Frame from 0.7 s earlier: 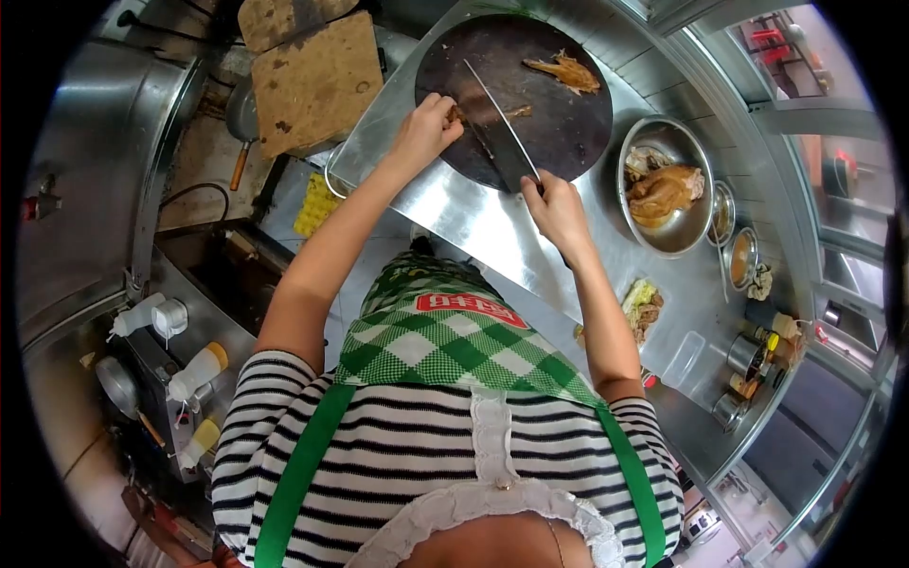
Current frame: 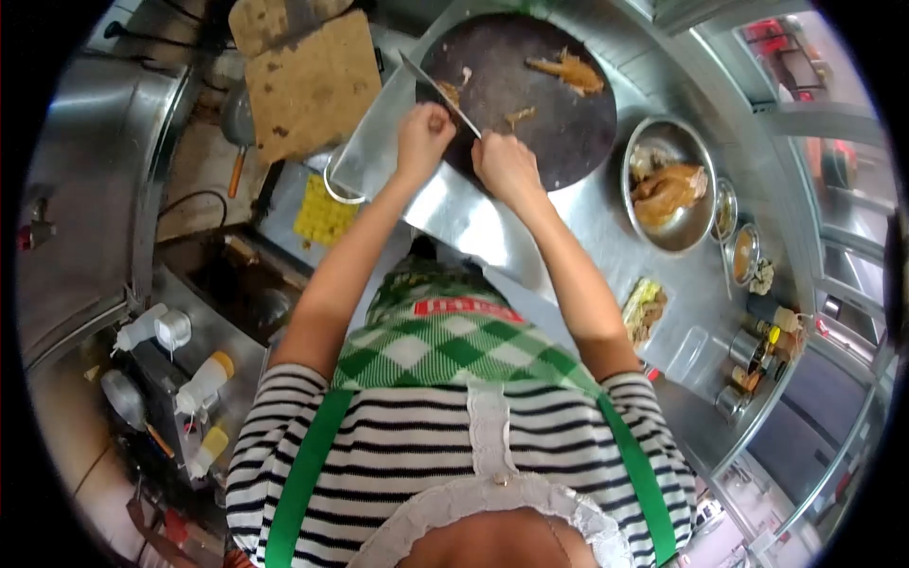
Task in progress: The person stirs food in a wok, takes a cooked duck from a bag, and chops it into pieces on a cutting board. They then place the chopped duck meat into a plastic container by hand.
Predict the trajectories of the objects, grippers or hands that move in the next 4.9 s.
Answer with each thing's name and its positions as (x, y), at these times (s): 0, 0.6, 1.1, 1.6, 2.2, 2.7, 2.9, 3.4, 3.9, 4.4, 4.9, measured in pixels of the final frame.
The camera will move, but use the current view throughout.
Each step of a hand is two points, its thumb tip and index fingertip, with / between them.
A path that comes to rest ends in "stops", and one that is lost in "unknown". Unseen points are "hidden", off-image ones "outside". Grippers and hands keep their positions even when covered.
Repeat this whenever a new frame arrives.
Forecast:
steel cleaver with black handle: (446, 102) (557, 129) (522, 136) (479, 87) (518, 103) (553, 59) (516, 68) (528, 70) (603, 218) (659, 295) (663, 292)
small chopped duck meat pieces: (450, 94) (454, 85) (468, 93) (462, 98) (463, 76) (492, 97) (487, 90) (492, 90) (509, 107) (524, 123) (523, 120)
left hand: (449, 124)/(444, 119) (465, 73)/(440, 65) (474, 105)/(462, 94) (470, 108)/(459, 104) (464, 101)/(454, 96) (507, 107)/(502, 91) (512, 119)/(511, 108) (512, 119)/(511, 97) (589, 110)/(586, 99) (623, 169)/(610, 158) (655, 119)/(656, 116)
right hand: (479, 143)/(487, 149) (566, 179)/(562, 188) (544, 187)/(544, 195) (504, 133)/(505, 140) (538, 152)/(534, 162) (562, 110)/(562, 120) (536, 108)/(540, 121) (547, 113)/(549, 125) (600, 262)/(591, 280) (638, 331)/(625, 345) (644, 328)/(633, 337)

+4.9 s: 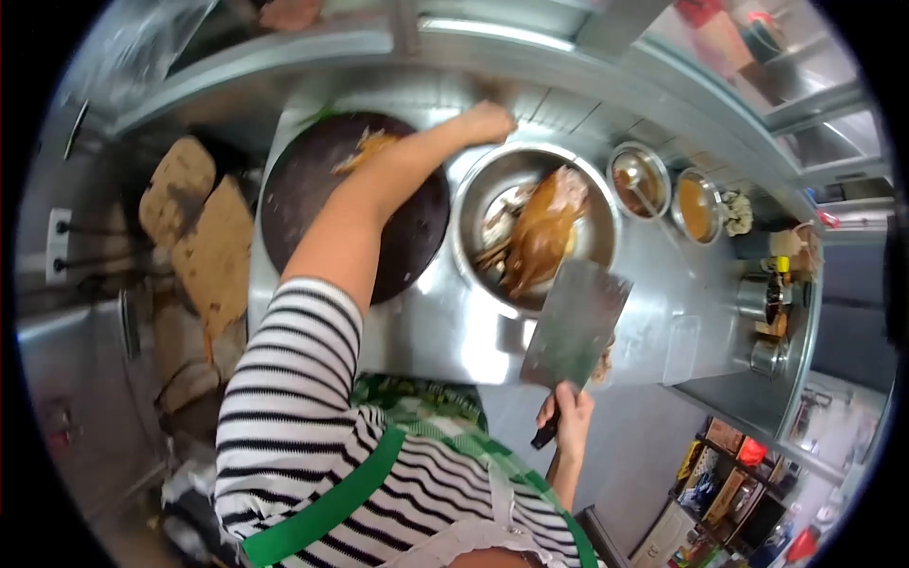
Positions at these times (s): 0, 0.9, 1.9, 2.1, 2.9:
steel cleaver with black handle: (575, 331) (346, 268) (620, 418) (630, 423) (626, 432)
small chopped duck meat pieces: (341, 238) (332, 237) (598, 366) stops
left hand: (502, 133)/(503, 128) (345, 243)/(336, 215) (616, 378)/(615, 351) (597, 382)/(605, 357) (605, 370)/(607, 354)
right hand: (562, 383)/(553, 397) (338, 316)/(339, 327) (610, 448)/(604, 453) (618, 454)/(611, 459) (612, 463)/(604, 469)

